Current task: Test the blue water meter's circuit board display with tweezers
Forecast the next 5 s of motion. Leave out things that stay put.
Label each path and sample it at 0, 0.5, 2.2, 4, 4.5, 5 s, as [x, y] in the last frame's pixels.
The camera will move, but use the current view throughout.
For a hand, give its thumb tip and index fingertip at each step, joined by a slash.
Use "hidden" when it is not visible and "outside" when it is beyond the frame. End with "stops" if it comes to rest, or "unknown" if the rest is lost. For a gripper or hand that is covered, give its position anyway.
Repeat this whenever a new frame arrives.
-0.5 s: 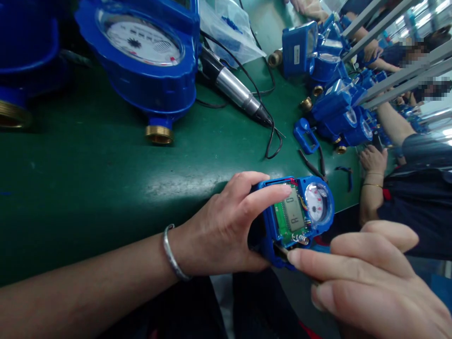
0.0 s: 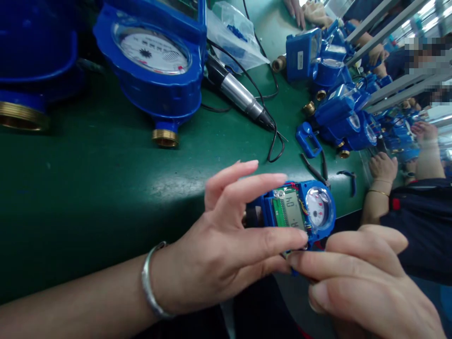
metal tweezers: [304, 275] [308, 280] [288, 280] hidden [298, 272] [451, 213]
blue water meter with exposed circuit board: [295, 218] [298, 224] [299, 232] [300, 220] [300, 223] [295, 222]
left hand: [282, 259]/[301, 238] [287, 268]/[300, 272] [281, 285]/[295, 208] [280, 281]/[294, 196] [278, 279]/[294, 199] [275, 294]/[286, 193]

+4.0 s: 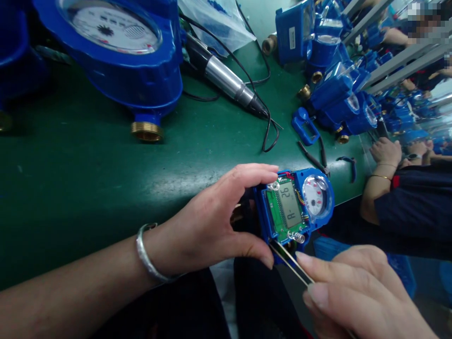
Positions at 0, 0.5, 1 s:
metal tweezers: hidden [292, 264] outside
left hand: [275, 273]/[284, 185] [273, 272]/[285, 188] [271, 285]/[276, 182]

